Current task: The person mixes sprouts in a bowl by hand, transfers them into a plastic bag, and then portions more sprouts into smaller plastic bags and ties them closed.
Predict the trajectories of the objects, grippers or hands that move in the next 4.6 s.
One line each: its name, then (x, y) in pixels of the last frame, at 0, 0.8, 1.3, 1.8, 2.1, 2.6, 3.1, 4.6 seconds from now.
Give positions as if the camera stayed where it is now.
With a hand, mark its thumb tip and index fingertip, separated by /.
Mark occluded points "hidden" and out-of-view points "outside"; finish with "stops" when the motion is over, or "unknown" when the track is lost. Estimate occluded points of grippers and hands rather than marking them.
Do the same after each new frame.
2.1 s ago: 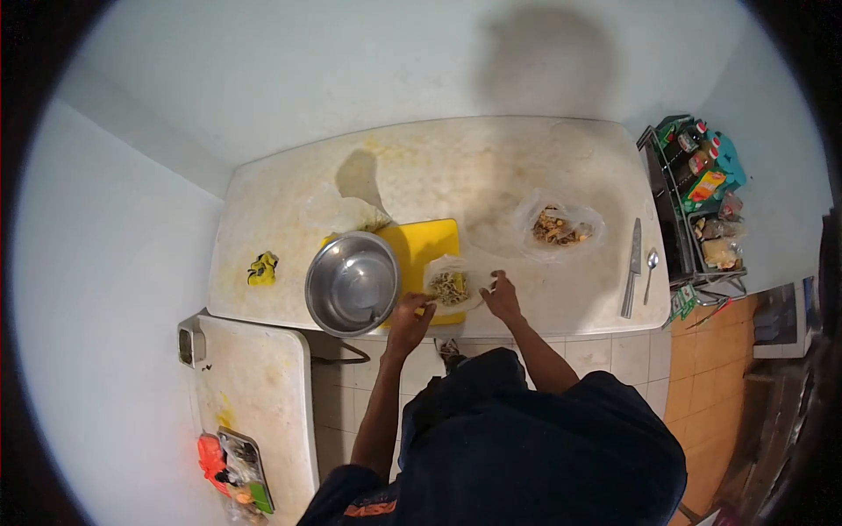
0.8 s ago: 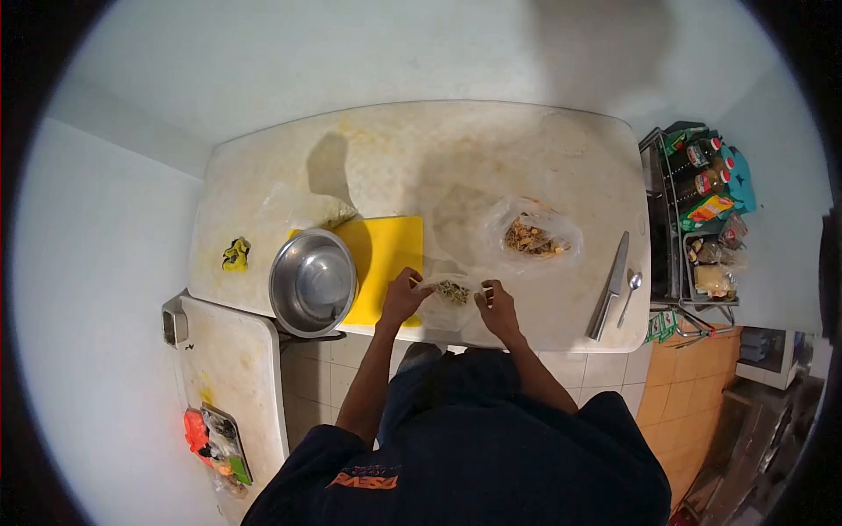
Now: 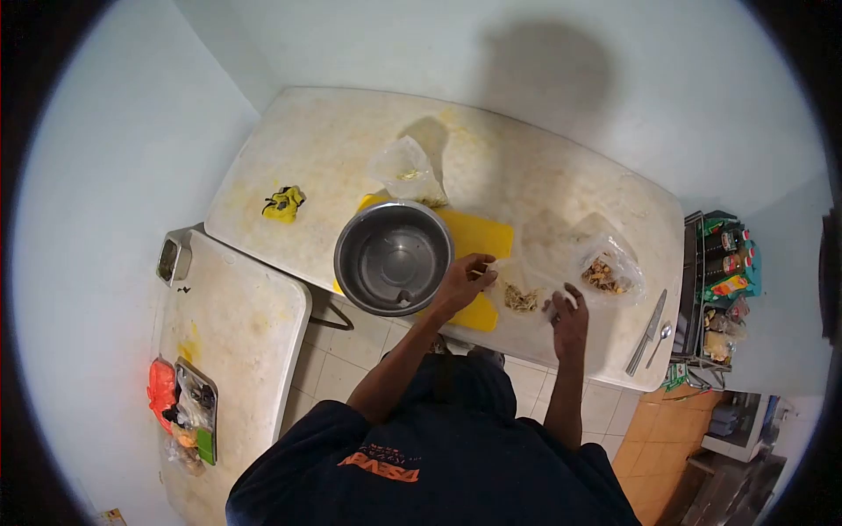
left hand: (494, 274)/(491, 265) (392, 244)/(394, 244) (393, 243)/(392, 240) (393, 241)/(395, 242) (390, 246)/(392, 247) (386, 232)/(382, 228) (395, 241)/(396, 237) (429, 247)/(425, 225)
right hand: (558, 295)/(564, 285) (558, 302)/(568, 293) (534, 287)/(539, 277) (545, 302)/(549, 294) (538, 292)/(542, 284) (531, 295)/(533, 289) (546, 306)/(549, 300) (444, 246)/(446, 234)

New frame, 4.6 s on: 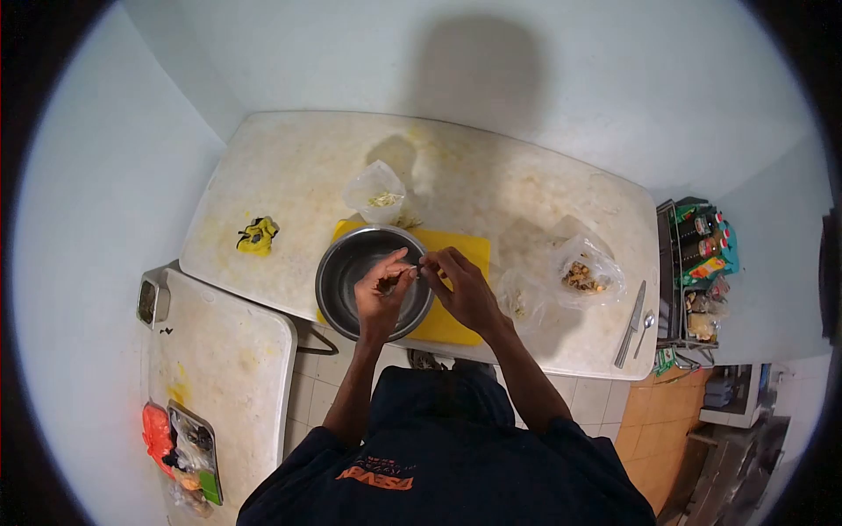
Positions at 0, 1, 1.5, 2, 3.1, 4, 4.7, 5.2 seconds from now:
small clear bag of sprout trimmings: (520, 302) (520, 302) (520, 302) (520, 302) (520, 302) (482, 290) (466, 291) (466, 291)
steel kitchen knife: (633, 323) (633, 323) (633, 323) (633, 323) (633, 323) (633, 323) (623, 307) (606, 310)
left hand: (412, 274)/(406, 253) (423, 287)/(418, 260) (435, 307)/(440, 289) (356, 163)/(360, 146) (441, 278)/(444, 270) (464, 298)/(470, 279) (459, 308)/(458, 292) (444, 315)/(444, 301)
right hand: (428, 273)/(428, 261) (436, 294)/(439, 285) (443, 311)/(447, 300) (529, 307)/(529, 314) (535, 318)/(539, 309) (608, 328)/(618, 320) (608, 330)/(614, 331) (586, 339)/(599, 335)

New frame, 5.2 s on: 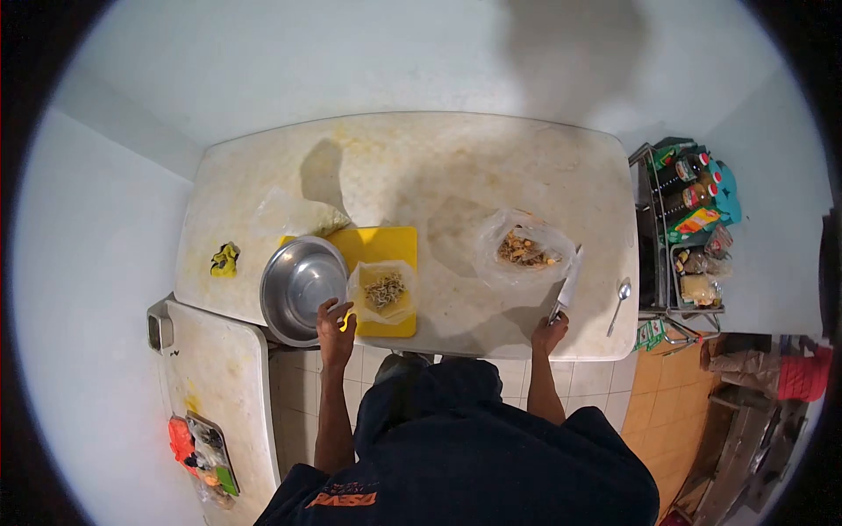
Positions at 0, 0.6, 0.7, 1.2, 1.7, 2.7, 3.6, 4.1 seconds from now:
small clear bag of sprout trimmings: (383, 291) (383, 291) (383, 291) (383, 291) (383, 291) (383, 291) (386, 285) (421, 257)
stainless steel bowl: (305, 291) (305, 291) (305, 291) (303, 292) (287, 296) (234, 288) stops
steel kitchen knife: (567, 284) (549, 303) (546, 307) (546, 307) (546, 307) (546, 307) (546, 307) (562, 286)
left hand: (352, 317)/(350, 303) (283, 337)/(272, 327) (279, 336)/(264, 326) (280, 319)/(276, 308) (268, 326)/(265, 316) (230, 321)/(228, 317) (362, 293)/(350, 268) (406, 262)/(400, 232)
right hand: (544, 319)/(561, 313) (516, 293)/(534, 286) (486, 289)/(502, 281) (340, 303)/(341, 295) (336, 301)/(342, 292) (366, 301)/(368, 293) (464, 308)/(472, 300) (531, 322)/(551, 314)

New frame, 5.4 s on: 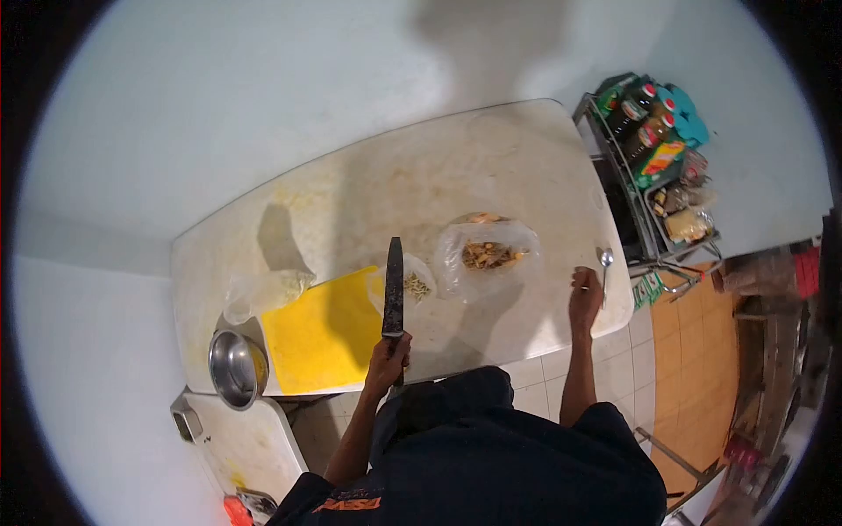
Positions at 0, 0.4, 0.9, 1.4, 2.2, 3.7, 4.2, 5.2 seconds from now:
steel kitchen knife: (393, 305) (409, 289) (570, 266) (543, 265) (426, 347) hidden hidden hidden
clear plastic bag of bean sprouts: (267, 292) (267, 292) (267, 292) (267, 292) (267, 292) (177, 305) (190, 272) (150, 376)
left hand: (407, 337)/(409, 345) (436, 325)/(435, 322) (410, 336)/(411, 330) (372, 356)/(370, 351) (296, 398)/(295, 391) (108, 378)/(106, 365) (104, 329)/(107, 322) (113, 418)/(112, 413)
right hand: (580, 273)/(574, 272) (430, 352)/(430, 335) (546, 303)/(555, 302) (539, 294)/(560, 284) (270, 332)/(258, 319) (114, 359)/(109, 346) (124, 302)/(131, 292) (111, 369)/(112, 365)

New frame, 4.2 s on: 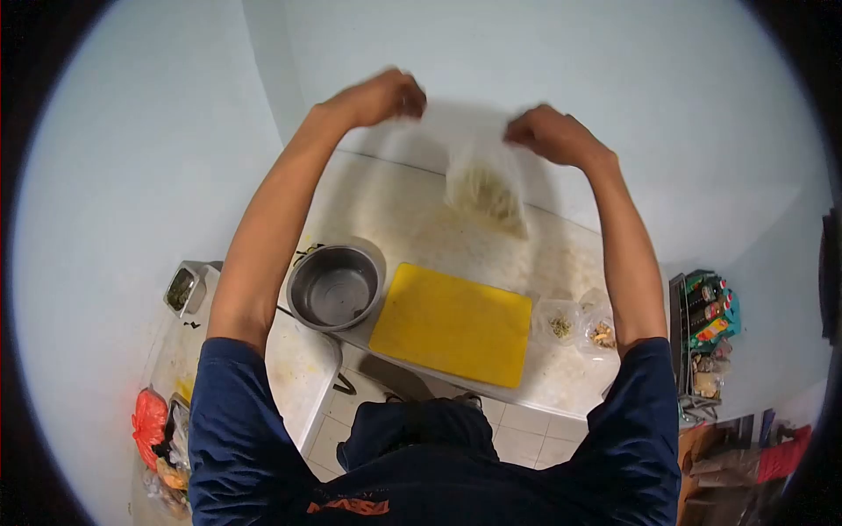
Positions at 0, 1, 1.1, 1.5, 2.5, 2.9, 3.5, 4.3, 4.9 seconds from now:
clear plastic bag of bean sprouts: (482, 178) (318, 197) (314, 212) (276, 292) (251, 413) (239, 404) (244, 395) (224, 400) (243, 399)
left hand: (411, 104)/(417, 106) (255, 159)/(263, 155) (234, 181)/(241, 175) (212, 296)/(208, 295) (202, 456)/(202, 448) (210, 449)/(206, 442) (218, 428)/(218, 419) (192, 426)/(181, 405) (213, 431)/(203, 409)
right hand: (517, 130)/(523, 136) (366, 128)/(365, 128) (346, 141)/(345, 141) (297, 221)/(305, 217) (234, 391)/(228, 390) (230, 403)/(224, 398) (226, 389)/(221, 386) (200, 375)/(187, 374) (225, 369)/(212, 372)

